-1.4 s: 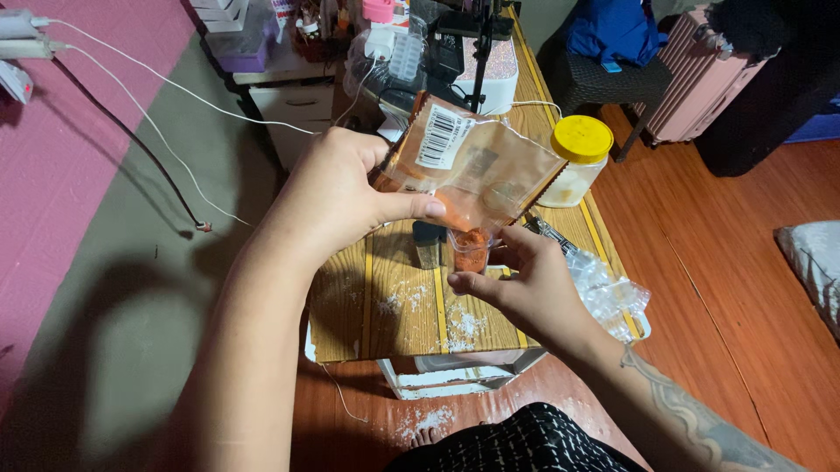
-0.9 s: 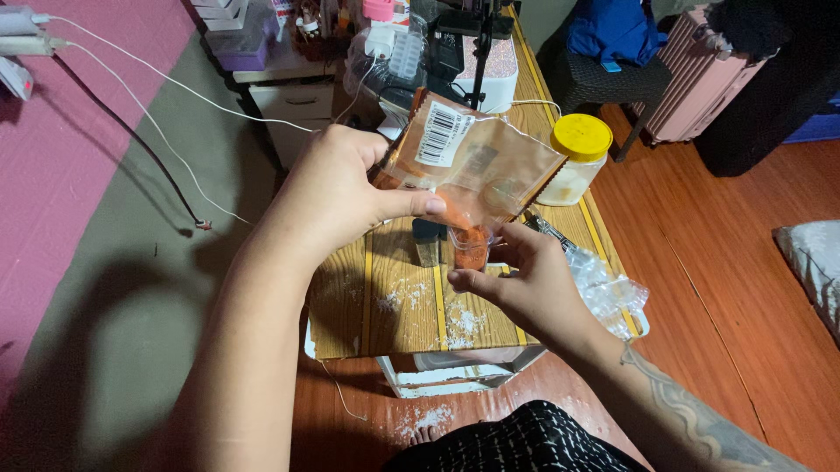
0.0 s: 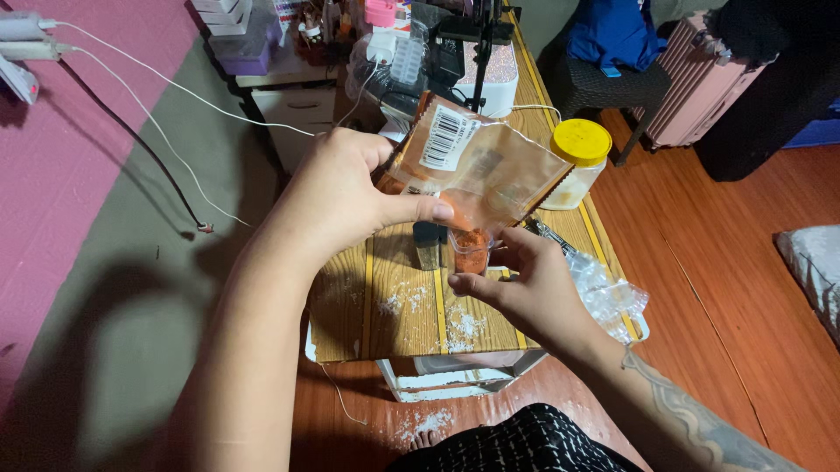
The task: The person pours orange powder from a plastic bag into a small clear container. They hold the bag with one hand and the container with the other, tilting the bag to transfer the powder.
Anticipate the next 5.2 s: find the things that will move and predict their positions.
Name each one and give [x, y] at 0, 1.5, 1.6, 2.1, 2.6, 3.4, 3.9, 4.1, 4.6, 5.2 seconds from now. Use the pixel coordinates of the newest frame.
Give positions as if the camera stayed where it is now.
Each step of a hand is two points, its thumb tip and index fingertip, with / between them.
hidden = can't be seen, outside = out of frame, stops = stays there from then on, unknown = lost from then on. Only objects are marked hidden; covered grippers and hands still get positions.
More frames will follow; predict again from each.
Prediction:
left hand: [441, 215]/[386, 200] [440, 206]/[381, 196] [441, 206]/[389, 194] [442, 207]/[381, 198] [444, 209]/[394, 190] [445, 207]/[391, 192] [445, 201]/[399, 184] [445, 205]/[397, 187] [443, 208]/[381, 192] [445, 200]/[391, 185]

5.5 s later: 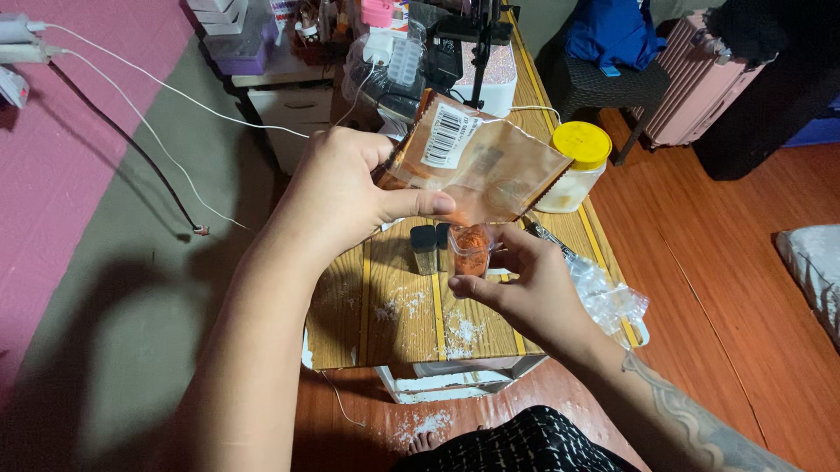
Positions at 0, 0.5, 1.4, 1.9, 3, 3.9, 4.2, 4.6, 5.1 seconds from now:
plastic bag of orange powder: [474, 160] [475, 165] [470, 164] [473, 163] [422, 179] [394, 169] [402, 160] [448, 145] [485, 150]
small clear spice container: [470, 250] [471, 254] [468, 253] [470, 254] [470, 244] [486, 227] [483, 231] [483, 238] [482, 247]
left hand: [449, 207]/[396, 183] [443, 202]/[382, 189] [441, 209]/[412, 185] [444, 204]/[422, 175] [401, 214]/[403, 224] [363, 208]/[398, 218] [370, 204]/[389, 209] [428, 183]/[399, 182] [456, 195]/[418, 173]
right hand: [457, 283]/[462, 244] [458, 281]/[463, 245] [453, 282]/[458, 247] [456, 281]/[461, 245] [455, 276]/[457, 229] [479, 256]/[484, 205] [473, 263]/[482, 219] [469, 268]/[480, 222] [470, 272]/[478, 235]

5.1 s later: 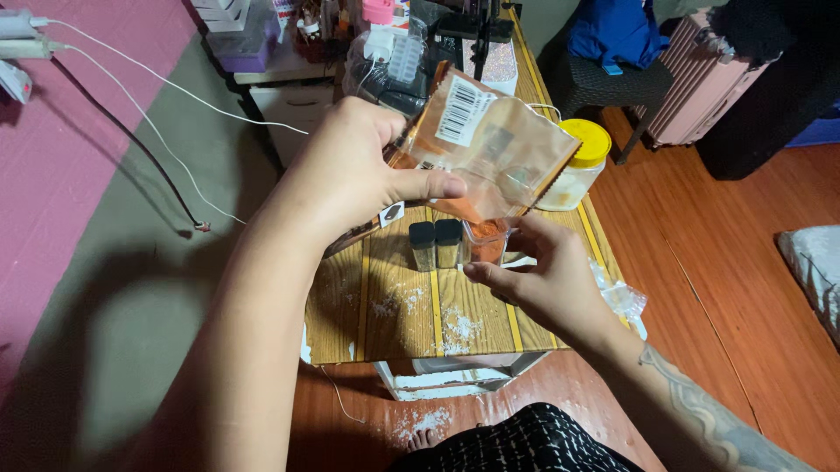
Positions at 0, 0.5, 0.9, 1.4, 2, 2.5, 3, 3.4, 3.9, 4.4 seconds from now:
plastic bag of orange powder: [487, 146] [488, 151] [480, 154] stops
left hand: [458, 191]/[419, 169] [456, 184]/[414, 164] [446, 185]/[437, 161] [443, 200]/[427, 172] [438, 199]/[421, 179] [440, 191]/[404, 179] [451, 188]/[431, 168] [447, 191]/[429, 167] [447, 191]/[425, 170] [436, 218]/[403, 186]

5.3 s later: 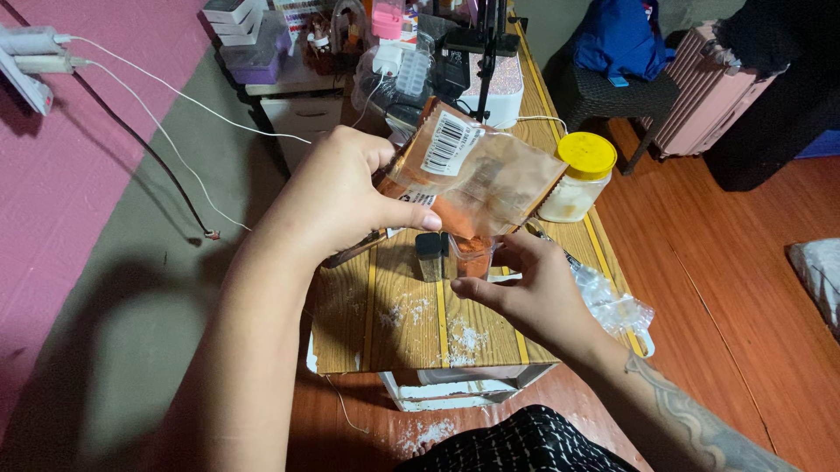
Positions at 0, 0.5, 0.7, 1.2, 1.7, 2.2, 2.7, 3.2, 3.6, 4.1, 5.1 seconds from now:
left hand: [432, 228]/[391, 203] [428, 234]/[398, 201] [429, 231]/[397, 199] [433, 231]/[378, 200] [427, 237]/[415, 195] [427, 228]/[406, 200] [428, 226]/[411, 207] [435, 210]/[401, 209] [433, 209]/[410, 198] [434, 227]/[405, 207] [433, 227]/[404, 207]

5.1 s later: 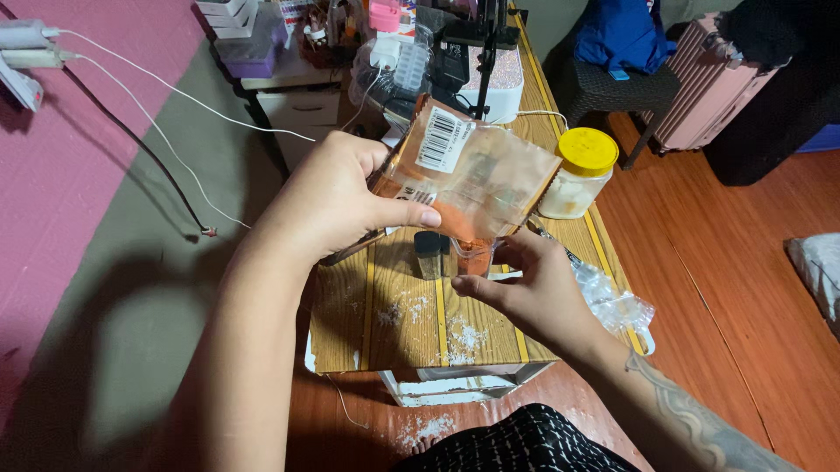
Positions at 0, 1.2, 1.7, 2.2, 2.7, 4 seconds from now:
left hand: [431, 224]/[402, 203] [434, 211]/[397, 200] [426, 221]/[414, 189] [425, 220]/[416, 188] [427, 217]/[415, 182] [435, 212]/[423, 182]

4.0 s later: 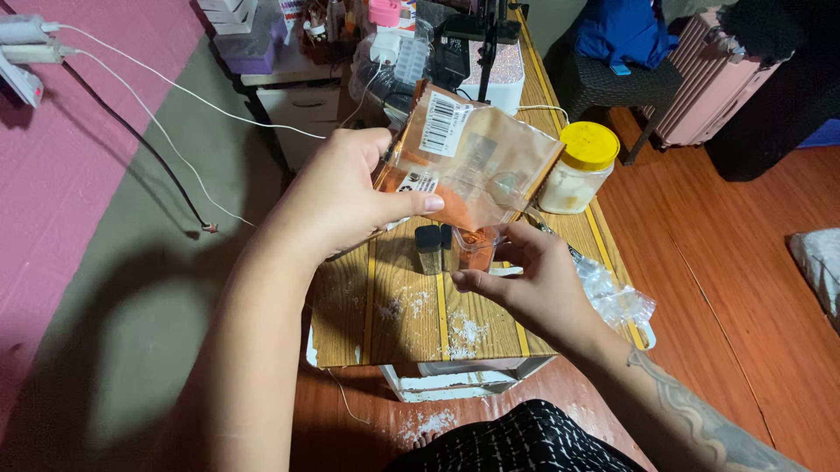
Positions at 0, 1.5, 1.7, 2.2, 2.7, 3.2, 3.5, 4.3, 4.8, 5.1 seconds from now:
left hand: [436, 205]/[424, 175] [440, 211]/[423, 192] [439, 214]/[417, 190] [440, 201]/[413, 194] [445, 201]/[412, 199] [445, 195]/[415, 191] stops

